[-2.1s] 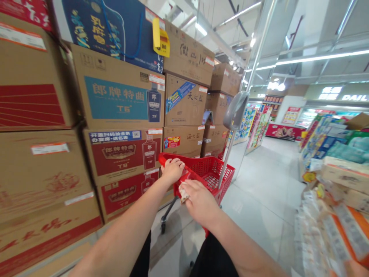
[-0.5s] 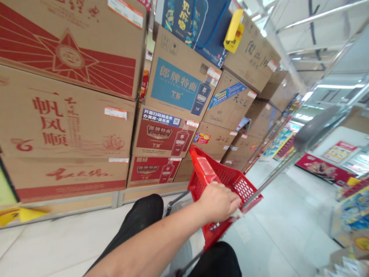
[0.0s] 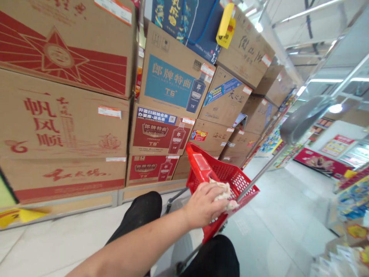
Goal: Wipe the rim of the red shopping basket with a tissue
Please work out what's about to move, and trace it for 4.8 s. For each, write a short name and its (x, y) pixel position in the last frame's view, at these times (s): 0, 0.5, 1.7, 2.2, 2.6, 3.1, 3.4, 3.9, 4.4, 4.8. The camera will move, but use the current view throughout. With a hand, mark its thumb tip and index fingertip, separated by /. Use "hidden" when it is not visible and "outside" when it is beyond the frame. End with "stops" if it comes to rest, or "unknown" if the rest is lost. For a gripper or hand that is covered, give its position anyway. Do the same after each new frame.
red shopping basket cart: (220, 183) (224, 180) (229, 182) (230, 181) (237, 186) (244, 190) (237, 188) (233, 181) (239, 178) (244, 180)
crumpled white tissue: (224, 192) (221, 190) (205, 173) (207, 168) (208, 164) (210, 159) (210, 161) (214, 161) (226, 165) (236, 168)
left hand: (224, 210)/(228, 202) (213, 190)/(218, 186) (203, 169)/(209, 171) unknown

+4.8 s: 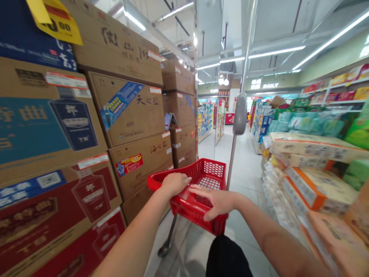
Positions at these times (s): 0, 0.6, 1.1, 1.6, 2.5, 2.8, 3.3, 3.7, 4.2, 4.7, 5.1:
red shopping basket cart: (196, 189) (206, 179) (204, 183) (206, 195) (208, 198) (209, 198) (210, 193) (210, 194) (212, 197) stops
crumpled white tissue: (186, 179) (202, 172) (197, 176) (196, 168) (202, 181) (200, 180) (203, 181) (202, 182) (204, 183) stops
left hand: (191, 177)/(188, 183) (203, 168)/(203, 169) (197, 167)/(197, 168) (190, 168)/(187, 161) (200, 182)/(197, 179) (199, 183)/(197, 180) (197, 181)/(195, 180) (196, 182)/(194, 180) (201, 183)/(200, 181) stops
right hand: (208, 225)/(191, 188) (199, 193)/(200, 177) (198, 185)/(199, 175) (197, 174)/(193, 176) (203, 184)/(200, 187) (205, 184)/(204, 188) (207, 184)/(203, 185) (210, 187)/(201, 188) (208, 186)/(203, 187) (206, 185)/(202, 185) (207, 188)/(204, 189)

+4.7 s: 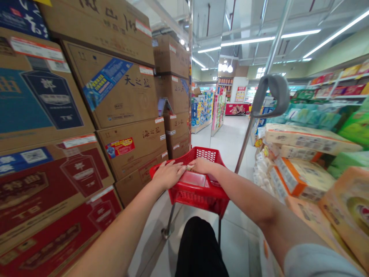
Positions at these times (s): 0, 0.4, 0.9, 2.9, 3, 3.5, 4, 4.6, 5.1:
red shopping basket cart: (197, 181) (197, 182) (196, 183) (200, 189) (201, 190) (198, 194) (199, 197) (199, 198) (198, 193)
crumpled white tissue: (190, 167) (191, 169) hidden (221, 194) (211, 192) (220, 203) (221, 200) (219, 198) (202, 189)
left hand: (185, 168)/(186, 167) (185, 168)/(186, 167) (178, 167)/(179, 155) (195, 172)/(195, 173) (208, 176)/(208, 175) (210, 178)/(204, 183) (207, 180)/(202, 185) (208, 185)/(208, 183) (201, 183)/(203, 179)

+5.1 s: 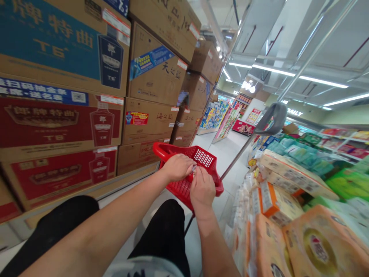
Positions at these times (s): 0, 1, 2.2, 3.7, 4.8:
red shopping basket cart: (189, 174) (185, 175) (167, 171) (156, 164) (155, 165)
crumpled white tissue: (194, 171) (195, 180) (174, 177) (174, 166) (167, 166)
left hand: (194, 167)/(196, 166) (193, 175)/(193, 173) (171, 173)/(174, 172) (166, 156)/(166, 157) (164, 156)/(164, 155)
right hand: (197, 174)/(196, 166) (200, 184)/(198, 175) (175, 187)/(174, 177) (173, 177)/(170, 168) (171, 163)/(173, 165)

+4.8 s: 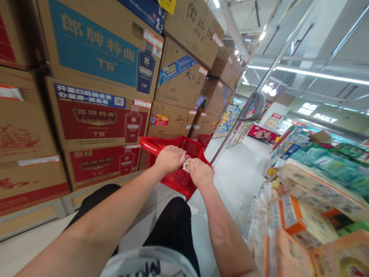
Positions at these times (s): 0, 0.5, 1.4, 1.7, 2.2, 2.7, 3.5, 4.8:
crumpled white tissue: (187, 165) (192, 170) (192, 171) (193, 173) (195, 176) (201, 167) (206, 172) (183, 170)
left hand: (186, 156)/(186, 155) (187, 156)/(186, 156) (188, 156)/(187, 156) (188, 157)/(186, 157) (187, 157)/(186, 157) (188, 157)/(187, 157) (186, 157)/(185, 157) (179, 157)/(179, 159)
right hand: (192, 163)/(193, 165) (194, 163)/(196, 168) (199, 168)/(198, 167) (200, 167)/(200, 167) (202, 173)/(199, 172) (207, 166)/(206, 164) (212, 174)/(211, 169) (188, 163)/(188, 166)

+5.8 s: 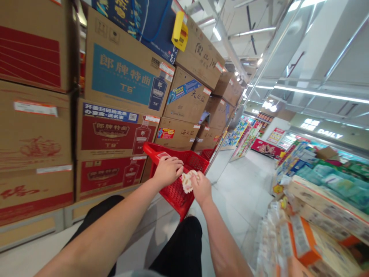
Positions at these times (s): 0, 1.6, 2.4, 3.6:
crumpled white tissue: (188, 181) (196, 168) (192, 176) hidden
left hand: (183, 167)/(183, 171) (187, 173)/(180, 179) (182, 173)/(187, 171) unknown
right hand: (193, 177)/(192, 180) (197, 173)/(198, 167) (186, 189)/(189, 177) (182, 180)/(181, 184)

